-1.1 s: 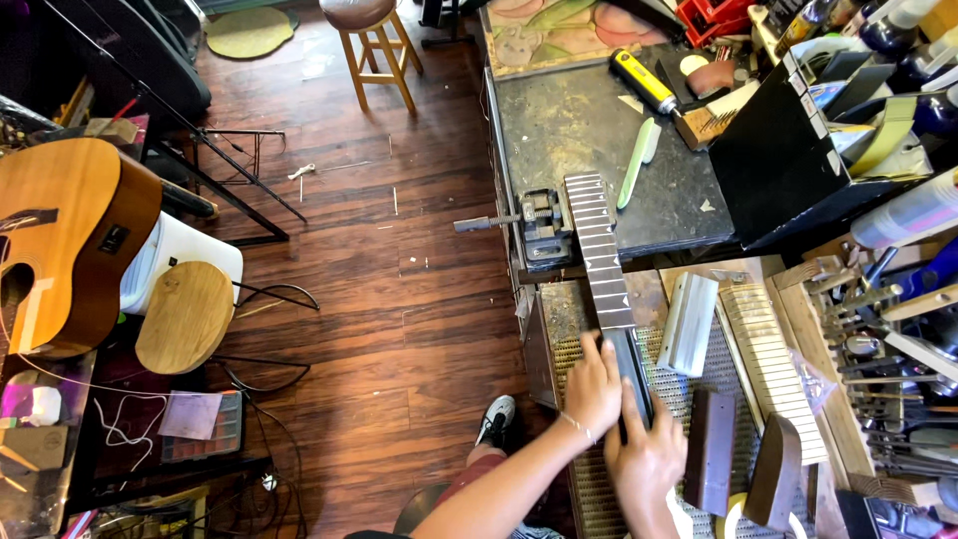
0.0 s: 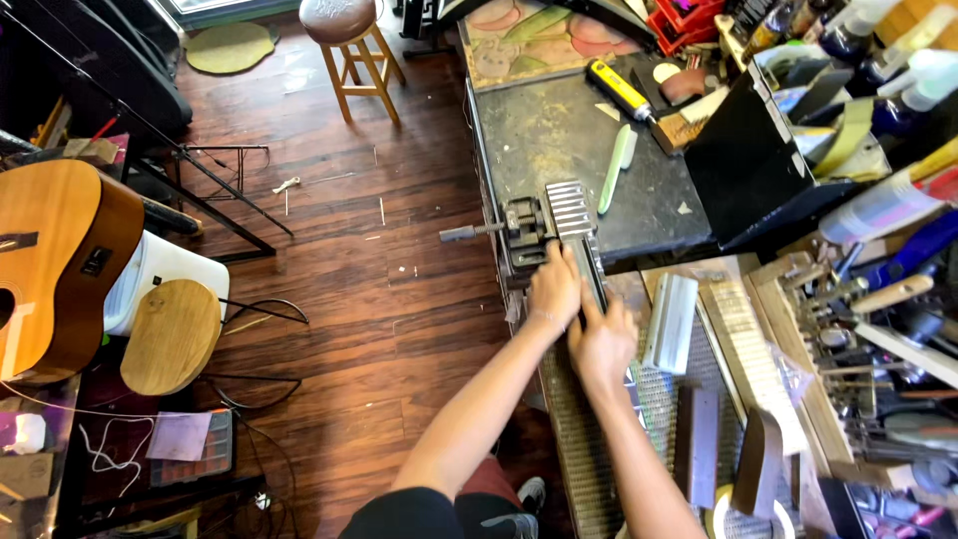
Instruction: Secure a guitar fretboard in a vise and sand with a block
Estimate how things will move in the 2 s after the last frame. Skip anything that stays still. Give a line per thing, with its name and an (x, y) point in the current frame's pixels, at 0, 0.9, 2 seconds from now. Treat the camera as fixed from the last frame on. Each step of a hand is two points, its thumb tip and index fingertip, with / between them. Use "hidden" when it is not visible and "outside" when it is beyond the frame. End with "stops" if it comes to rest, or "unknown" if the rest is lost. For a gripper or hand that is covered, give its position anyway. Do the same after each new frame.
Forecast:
long black sanding block: (585, 284) (584, 276) (638, 443)
left hand: (567, 249)/(560, 251) (574, 245)/(572, 243) (613, 405)/(608, 387)
right hand: (576, 319)/(583, 283) (577, 314)/(581, 281) (632, 474)/(655, 445)

